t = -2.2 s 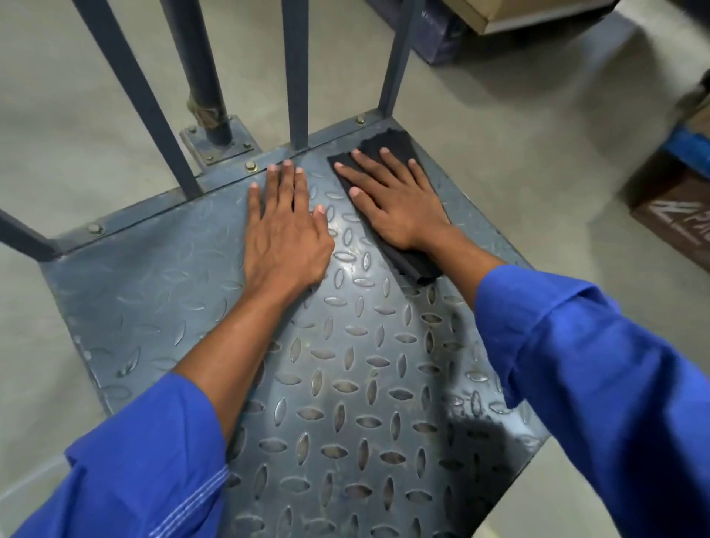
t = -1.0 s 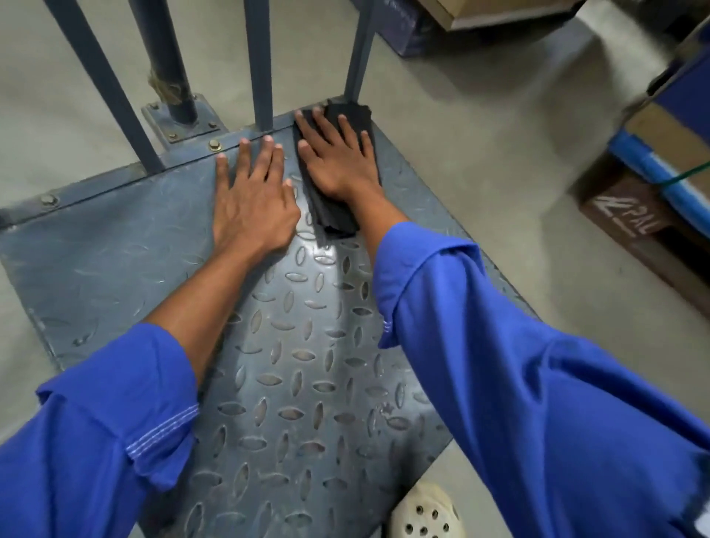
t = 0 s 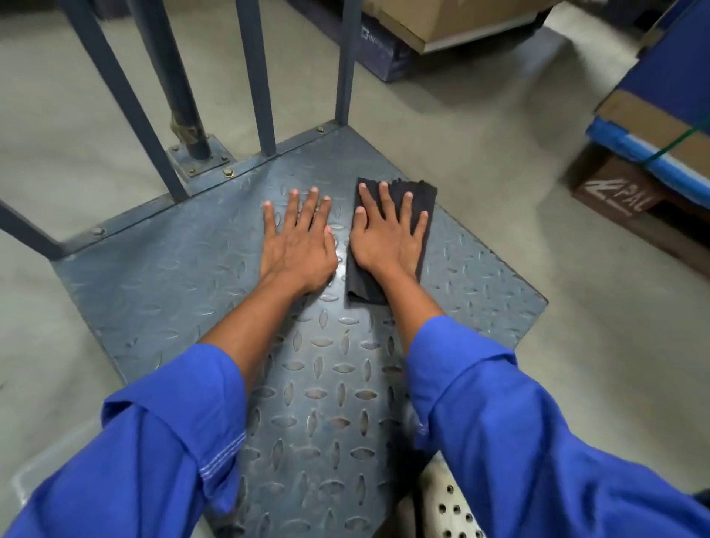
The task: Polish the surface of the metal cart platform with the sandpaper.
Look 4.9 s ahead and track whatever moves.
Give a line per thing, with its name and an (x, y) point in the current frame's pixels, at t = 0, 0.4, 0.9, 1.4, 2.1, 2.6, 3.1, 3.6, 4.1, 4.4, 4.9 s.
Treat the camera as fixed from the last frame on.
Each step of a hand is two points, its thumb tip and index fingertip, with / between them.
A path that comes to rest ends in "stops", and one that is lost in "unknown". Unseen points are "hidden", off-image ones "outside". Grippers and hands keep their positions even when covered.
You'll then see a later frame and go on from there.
dark folded sandpaper sheet: (388, 237) (450, 270) (446, 268) (429, 252) (426, 253) (415, 269) (346, 185) (408, 242) (423, 302) (466, 285) (476, 325)
left hand: (328, 223)/(322, 190) (355, 261)/(347, 223) (358, 265)/(353, 226) (362, 263)/(354, 223) (350, 224)/(341, 191) (317, 220)/(301, 186) (298, 208)/(284, 170) (318, 238)/(308, 201) (329, 254)/(318, 215) (341, 273)/(331, 231) (383, 296)/(373, 252)
right hand: (363, 206)/(370, 181) (431, 237)/(445, 215) (422, 235)/(426, 211) (400, 219)/(405, 195) (397, 222)/(399, 198) (380, 234)/(379, 207) (310, 167)/(300, 146) (375, 214)/(376, 188) (386, 270)/(386, 238) (437, 250)/(443, 223) (452, 284)/(463, 255)

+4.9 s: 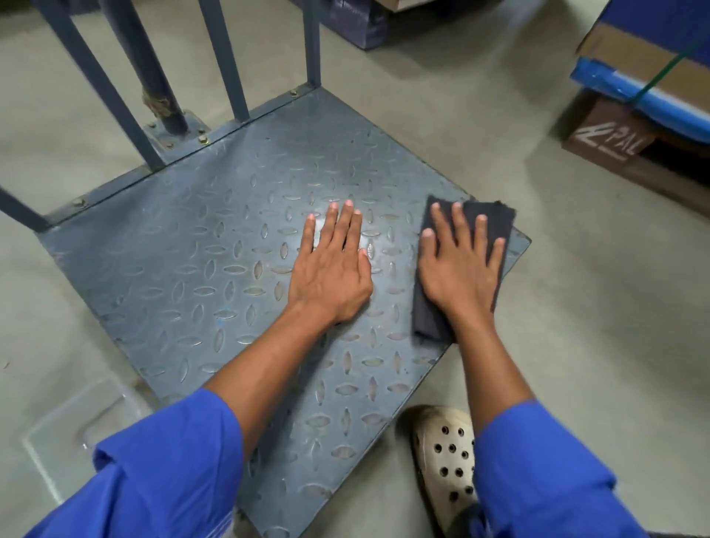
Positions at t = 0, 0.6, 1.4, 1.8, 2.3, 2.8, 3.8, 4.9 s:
dark folded sandpaper sheet: (459, 267) (451, 262) (454, 315) (430, 255) (439, 245) (451, 236) (398, 226) (342, 141)
left hand: (362, 244)/(351, 204) (368, 236)/(357, 197) (371, 242)/(361, 202) (352, 228)/(343, 191) (351, 228)/(344, 192) (351, 228)/(342, 190) (322, 216)/(308, 180) (276, 154)/(257, 125)
right hand: (431, 228)/(442, 201) (419, 228)/(424, 199) (423, 272)/(435, 240) (400, 219)/(408, 189) (409, 208)/(419, 181) (418, 202)/(425, 177) (363, 196)/(371, 165) (313, 118)/(311, 100)

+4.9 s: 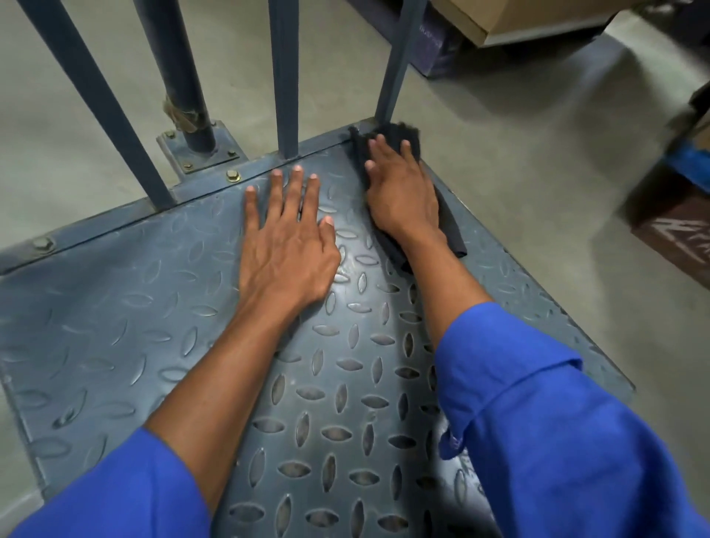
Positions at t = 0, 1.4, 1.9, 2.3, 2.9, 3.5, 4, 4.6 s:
dark folded sandpaper sheet: (404, 197) (434, 212) (416, 192) (400, 185) (464, 233) (488, 251) (486, 279) (539, 333)
left hand: (325, 211)/(307, 166) (326, 217)/(307, 173) (323, 216)/(310, 172) (323, 218)/(311, 173) (336, 240)/(318, 190) (337, 243)/(318, 196) (360, 298)/(347, 245) (390, 333)/(377, 276)
right hand: (375, 165)/(376, 141) (405, 196)/(414, 173) (388, 179)/(402, 153) (377, 170)/(384, 142) (458, 203)/(475, 183) (488, 233)/(514, 224) (459, 259)/(478, 230) (520, 310)/(545, 279)

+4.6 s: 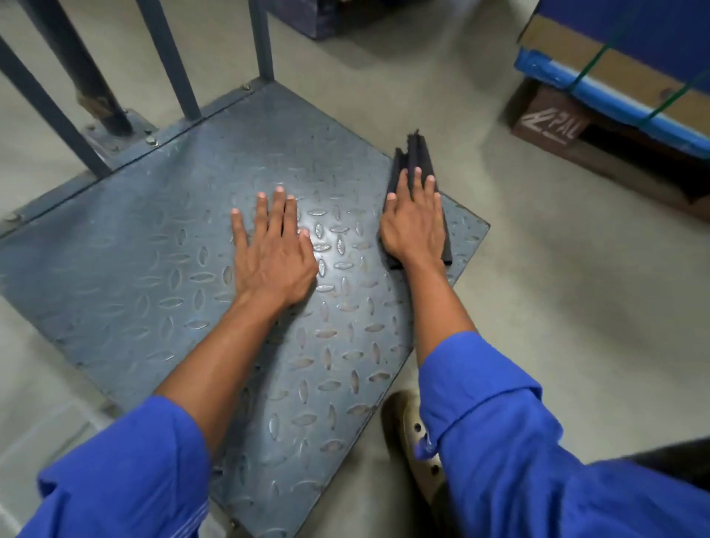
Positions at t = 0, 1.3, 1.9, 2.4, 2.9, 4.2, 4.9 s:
dark folded sandpaper sheet: (416, 205) (257, 215) (271, 155) (286, 156) (297, 156) (376, 227) (333, 223)
left hand: (303, 226)/(285, 190) (181, 214)/(168, 183) (182, 211)/(160, 178) (185, 210)/(161, 177) (200, 216)/(168, 184) (236, 259)/(223, 215) (234, 265)/(225, 221)
right hand: (396, 190)/(412, 166) (223, 228)/(210, 191) (240, 159)/(248, 124) (260, 151)/(270, 121) (269, 146)/(278, 122) (350, 198)/(383, 172) (306, 197)/(322, 165)

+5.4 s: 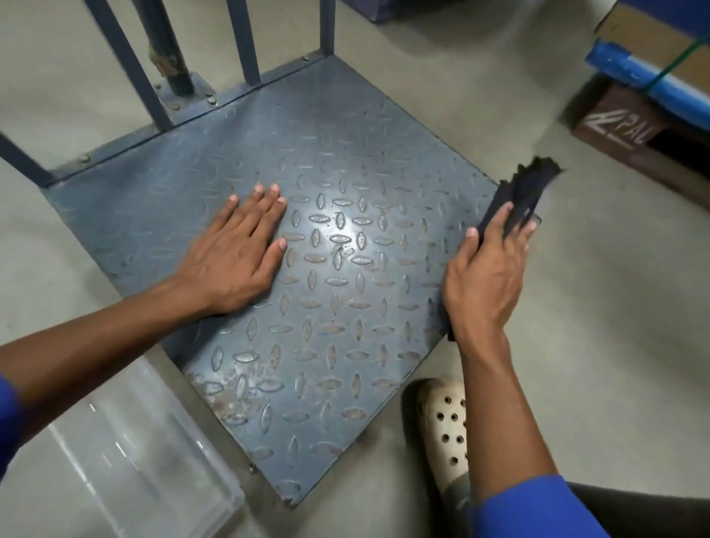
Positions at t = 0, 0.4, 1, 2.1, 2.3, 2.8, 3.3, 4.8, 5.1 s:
dark folded sandpaper sheet: (497, 253) (294, 221) (266, 147) (425, 262) (342, 223) (370, 255) (365, 315) (209, 192) (293, 227)
left hand: (284, 235)/(278, 192) (232, 217)/(220, 181) (207, 195)/(181, 153) (282, 239)/(278, 195) (293, 256)/(289, 210) (316, 289)/(318, 240) (280, 269)/(273, 218) (170, 226)/(167, 176) (183, 224)/(183, 176)
right hand: (475, 229)/(514, 203) (246, 214)/(250, 175) (229, 133)/(233, 104) (406, 241)/(431, 207) (317, 202)/(328, 165) (344, 238)/(354, 196) (335, 290)/(342, 252) (160, 167)/(184, 131) (263, 209)/(284, 171)

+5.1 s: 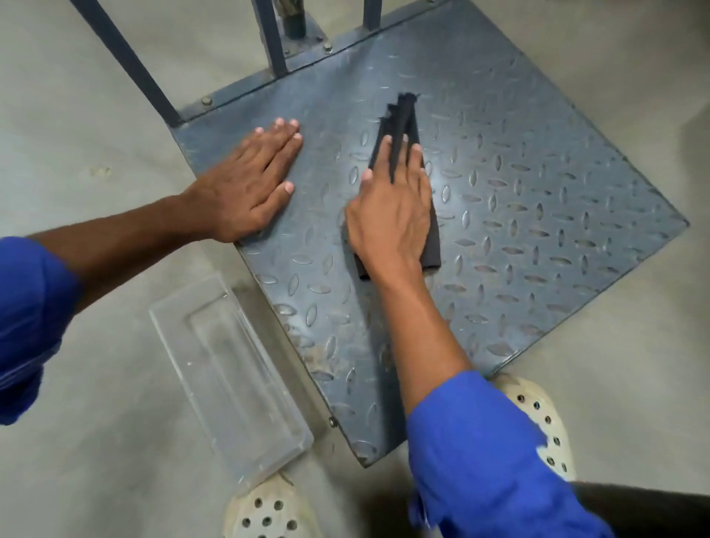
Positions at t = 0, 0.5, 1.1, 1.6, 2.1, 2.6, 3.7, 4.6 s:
dark folded sandpaper sheet: (397, 194) (445, 247) (490, 331) (531, 317) (423, 229) (358, 123) (248, 203) (292, 220)
left hand: (294, 178)/(297, 128) (337, 235)/(342, 181) (348, 263)/(356, 206) (375, 316)/(383, 252) (327, 249)/(301, 185) (359, 306)/(349, 241) (376, 335)/(365, 311) (381, 347)/(403, 292)
right hand: (371, 172)/(398, 133) (419, 219)/(442, 182) (471, 299)/(503, 264) (526, 291)/(557, 259) (372, 213)/(363, 181) (308, 112)/(292, 91) (218, 214)/(161, 184) (285, 235)/(227, 239)

